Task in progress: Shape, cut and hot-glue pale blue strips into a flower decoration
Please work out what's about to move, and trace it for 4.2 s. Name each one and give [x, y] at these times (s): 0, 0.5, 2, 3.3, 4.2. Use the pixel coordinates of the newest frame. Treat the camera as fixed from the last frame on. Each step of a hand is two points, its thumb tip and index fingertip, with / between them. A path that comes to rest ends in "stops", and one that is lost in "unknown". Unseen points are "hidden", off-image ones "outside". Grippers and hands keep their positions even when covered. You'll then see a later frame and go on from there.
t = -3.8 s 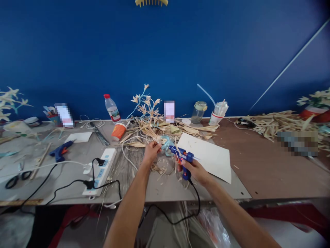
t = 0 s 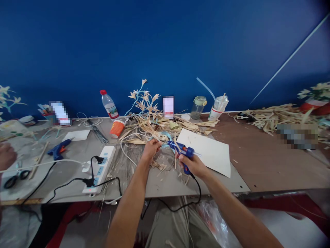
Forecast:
blue hot glue gun: [183, 151] [178, 152] [178, 152] [188, 150] [199, 149]
right hand: [179, 155]/[177, 159] [174, 156]/[175, 162] [173, 155]/[175, 162] [183, 154]/[183, 159] [201, 143]/[201, 140]

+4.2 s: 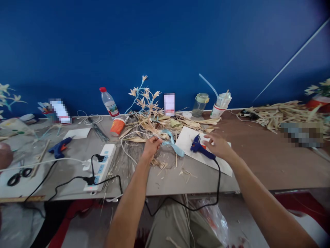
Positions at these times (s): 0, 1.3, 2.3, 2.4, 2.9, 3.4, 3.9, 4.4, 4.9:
blue hot glue gun: [200, 147] [209, 138] stops
black-handled scissors: hidden hidden hidden hidden hidden [174, 140] [176, 135] [187, 127] [172, 136]
pale blue ribbon strip: [169, 142] [165, 138] [168, 137] [166, 135] [161, 132] [164, 132] [164, 131] [169, 129] [164, 134]
small corn-husk flower piece: [157, 136] [158, 138] [155, 136] [150, 135] [138, 133] [146, 134] [145, 133] [146, 133] [150, 134]
long dried straw stalk: [176, 161] [176, 161] [176, 161] [176, 161] [176, 161] [176, 161] [178, 155] [184, 142] [175, 155]
left hand: [162, 140]/[159, 143] [164, 141]/[160, 144] [159, 137]/[153, 139] [155, 134]/[150, 138] [145, 131]/[141, 136] [153, 133]/[149, 137] [152, 133]/[148, 137] [152, 133]/[148, 138] [159, 134]/[155, 138]
right hand: [202, 141]/[202, 138] [167, 147]/[166, 148] [179, 131]/[176, 131] [183, 129]/[183, 126] [173, 142]/[171, 142] [176, 141]/[176, 139] [179, 137]/[176, 130] [191, 128]/[190, 128] [176, 138]/[173, 138]

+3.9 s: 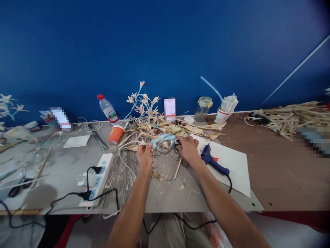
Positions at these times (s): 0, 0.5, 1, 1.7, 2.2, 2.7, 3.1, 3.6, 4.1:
black-handled scissors: [177, 143] [189, 135] [172, 144] [166, 154] [188, 138] [173, 159] [170, 157] stops
pale blue ribbon strip: [163, 140] [169, 138] [163, 144] [153, 141] [158, 146] stops
long dried straw stalk: [178, 169] [185, 155] [175, 170] [169, 184] [180, 169] [195, 193] stops
left hand: [150, 143]/[147, 147] [151, 143]/[147, 147] [158, 145]/[154, 149] [148, 143]/[145, 144] [150, 142]/[147, 145] [149, 143]/[146, 147] stops
right hand: [180, 146]/[178, 138] [194, 136]/[192, 136] [177, 147]/[174, 147] [171, 157]/[166, 149] [187, 137]/[181, 136] [171, 162]/[170, 161] [169, 163]/[166, 159] [171, 162]/[165, 158] [171, 161]/[165, 157]

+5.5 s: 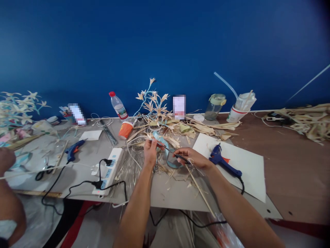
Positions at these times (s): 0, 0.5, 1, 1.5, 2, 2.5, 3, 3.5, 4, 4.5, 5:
left hand: [156, 139]/[156, 141] [153, 139]/[154, 141] [152, 138]/[153, 141] [154, 138]/[154, 143] [153, 137]/[153, 143] [154, 137]/[155, 139] [155, 138]/[157, 141] [158, 139]/[159, 144] [160, 141]/[160, 146] stops
right hand: [176, 160]/[173, 158] [176, 157]/[172, 159] [174, 157]/[169, 159] [175, 155]/[170, 157] [176, 154]/[170, 158] [176, 153]/[171, 157] [172, 156]/[168, 157] stops

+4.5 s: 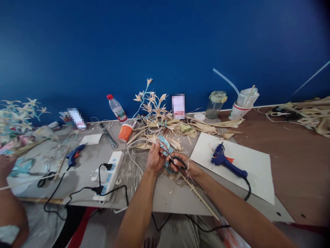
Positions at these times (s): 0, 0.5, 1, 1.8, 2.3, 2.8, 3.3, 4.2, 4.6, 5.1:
black-handled scissors: [171, 158] [171, 158] [171, 157] [173, 156] [183, 146] [183, 159] stops
pale blue ribbon strip: [166, 147] [166, 146] [166, 146] [165, 148] [171, 161] stops
small corn-husk flower piece: [154, 140] [154, 140] [155, 140] [156, 141] [154, 140] [159, 141] [166, 143] [166, 143] [165, 143] [160, 141]
long dried straw stalk: [200, 197] [201, 198] [200, 197] [200, 196] [204, 185] [198, 181] stops
left hand: [159, 143]/[160, 147] [160, 143]/[161, 149] [161, 143]/[162, 149] [162, 143]/[162, 147] [159, 142]/[158, 144] [164, 144]/[163, 144] [171, 147]/[170, 146] [174, 146]/[173, 149] [172, 145]/[171, 149] [165, 143]/[163, 146]
right hand: [174, 162]/[166, 161] [174, 160]/[168, 162] [174, 160]/[168, 161] [178, 158]/[168, 159] [179, 147]/[180, 138] [182, 146]/[177, 142] [174, 151]/[172, 149] [177, 150]/[176, 149] [177, 150]/[176, 151] [189, 143]/[185, 138]

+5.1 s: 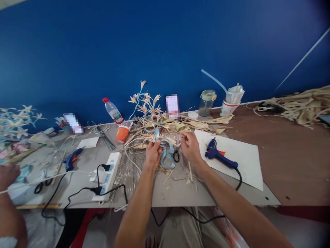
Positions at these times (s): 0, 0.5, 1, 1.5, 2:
blue hot glue gun: [217, 154] [217, 154] [215, 151] [224, 140] [190, 151]
right hand: [182, 139]/[179, 135] [210, 142]/[203, 139] [218, 158]/[219, 152] [223, 147]/[222, 143] [186, 160]/[183, 157]

